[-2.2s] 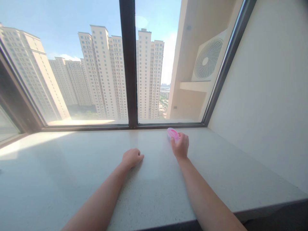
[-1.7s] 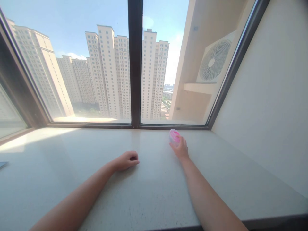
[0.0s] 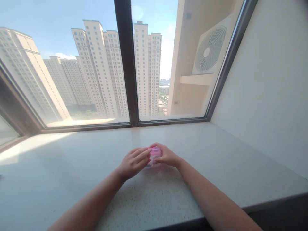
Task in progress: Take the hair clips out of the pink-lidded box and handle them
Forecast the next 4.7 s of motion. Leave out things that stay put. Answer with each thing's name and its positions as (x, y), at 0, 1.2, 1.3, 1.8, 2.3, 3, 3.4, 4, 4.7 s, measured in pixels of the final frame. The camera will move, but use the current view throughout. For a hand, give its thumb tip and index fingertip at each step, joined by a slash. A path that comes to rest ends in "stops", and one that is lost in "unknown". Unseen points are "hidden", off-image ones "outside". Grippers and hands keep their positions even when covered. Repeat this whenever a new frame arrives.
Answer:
pink oval tray lid: (154, 153) (155, 155) (154, 154) (149, 154) (148, 154) (151, 156) (152, 156) (150, 154) (148, 154)
left hand: (148, 162)/(151, 159) (148, 165)/(155, 163) (148, 164)/(154, 162) (146, 162)/(146, 144) (145, 162)/(147, 147) (146, 165)/(141, 137) (146, 165)/(145, 141) (146, 162)/(146, 147) (145, 159)/(145, 148)
right hand: (153, 165)/(150, 149) (153, 169)/(147, 155) (153, 167)/(147, 152) (154, 167)/(149, 148) (156, 158)/(151, 148) (161, 140)/(157, 147) (161, 141)/(159, 144) (159, 150)/(167, 153) (159, 153)/(163, 157)

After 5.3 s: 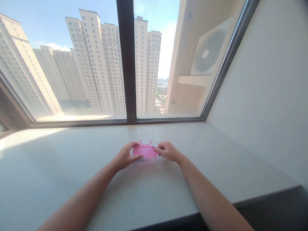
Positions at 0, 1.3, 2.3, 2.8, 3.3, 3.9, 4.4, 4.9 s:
pink oval tray lid: (145, 151) (144, 149) (144, 146) (124, 136) (99, 146) (101, 153) (95, 161) (94, 158)
left hand: (142, 156)/(140, 147) (143, 156)/(141, 143) (138, 146)/(140, 149) (120, 134)/(123, 134) (92, 147)/(95, 144) (92, 154)/(92, 151) (84, 157)/(88, 156) (89, 150)/(87, 151)
right hand: (154, 150)/(159, 155) (155, 149)/(156, 148) (157, 148)/(155, 143) (155, 152)/(154, 148) (156, 151)/(155, 147) (156, 143)/(157, 146) (153, 149)/(154, 153) (154, 151)/(153, 152)

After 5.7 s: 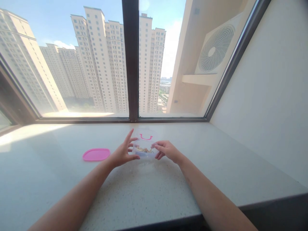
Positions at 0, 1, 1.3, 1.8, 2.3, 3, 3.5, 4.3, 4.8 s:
clear plastic box with pink handle: (144, 148) (118, 132) (101, 128) (101, 128) (107, 125) (104, 119) (108, 125) (145, 144) (138, 142)
bunch of metal hair clips: (143, 150) (118, 138) (101, 135) (106, 140) stops
left hand: (140, 157)/(134, 132) (117, 142)/(119, 129) (97, 137)/(104, 125) (97, 137)/(105, 127) (102, 134)/(109, 130) (93, 129)/(106, 120) (104, 134)/(106, 118) (141, 154)/(130, 128) (134, 145)/(132, 134)
right hand: (154, 146)/(151, 148) (158, 145)/(156, 141) (158, 145)/(156, 142) (157, 145)/(156, 143) (157, 146)/(155, 144) (157, 148)/(156, 146) (157, 149)/(155, 147) (152, 153)/(152, 135) (152, 151)/(154, 135)

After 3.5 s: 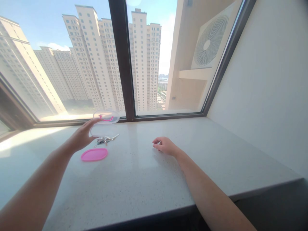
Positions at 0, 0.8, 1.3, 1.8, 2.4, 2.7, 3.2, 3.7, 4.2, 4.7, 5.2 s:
clear plastic box with pink handle: (103, 126) (141, 142) (134, 140) (120, 135) stops
left hand: (101, 134)/(102, 119) (138, 152)/(127, 127) (132, 143)/(129, 133) (118, 137)/(114, 128) (119, 135)/(109, 124) (134, 144)/(128, 150) (139, 143)/(130, 149) (141, 144)/(133, 148) (141, 145)/(133, 150) (144, 144)/(136, 147) (144, 143)/(136, 147)
right hand: (154, 146)/(153, 144) (150, 150)/(149, 133) (149, 148)/(151, 132) (151, 147)/(152, 133) (155, 141)/(156, 140) (153, 141)/(155, 147) (149, 141)/(153, 143) (149, 141)/(151, 144) (147, 144)/(151, 147) stops

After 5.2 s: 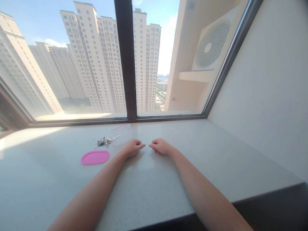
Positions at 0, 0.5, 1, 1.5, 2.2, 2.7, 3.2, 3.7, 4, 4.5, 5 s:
left hand: (147, 146)/(138, 149) (146, 146)/(138, 150) (143, 143)/(137, 152) (141, 144)/(136, 154) (140, 144)/(135, 154) (141, 144)/(136, 153) (140, 143)/(134, 152) (139, 144)/(132, 153) (139, 146)/(132, 155) stops

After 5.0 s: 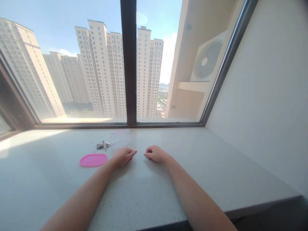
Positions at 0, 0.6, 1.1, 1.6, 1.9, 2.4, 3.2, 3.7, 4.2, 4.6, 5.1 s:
clear plastic box with pink handle: (120, 139) (120, 139) (120, 139) (120, 139) (120, 139) (120, 139) (120, 139) (121, 138) (124, 140) (135, 144) (143, 146)
left hand: (138, 151)/(130, 161) (137, 151)/(130, 160) (138, 152)/(130, 161) (137, 153)/(131, 161) (136, 154)/(131, 161) (135, 155)/(131, 161) (125, 143)/(126, 140) (124, 143)/(123, 138) (125, 144)/(124, 143) (135, 147)/(134, 147) (141, 154)/(144, 147)
right hand: (145, 156)/(147, 158) (145, 156)/(146, 158) (145, 156)/(146, 158) (145, 156)/(146, 158) (145, 156)/(146, 158) (145, 155)/(147, 157) (145, 156)/(147, 158) (146, 156)/(147, 158) (146, 156)/(147, 158) (146, 148)/(147, 147) (146, 152)/(149, 142)

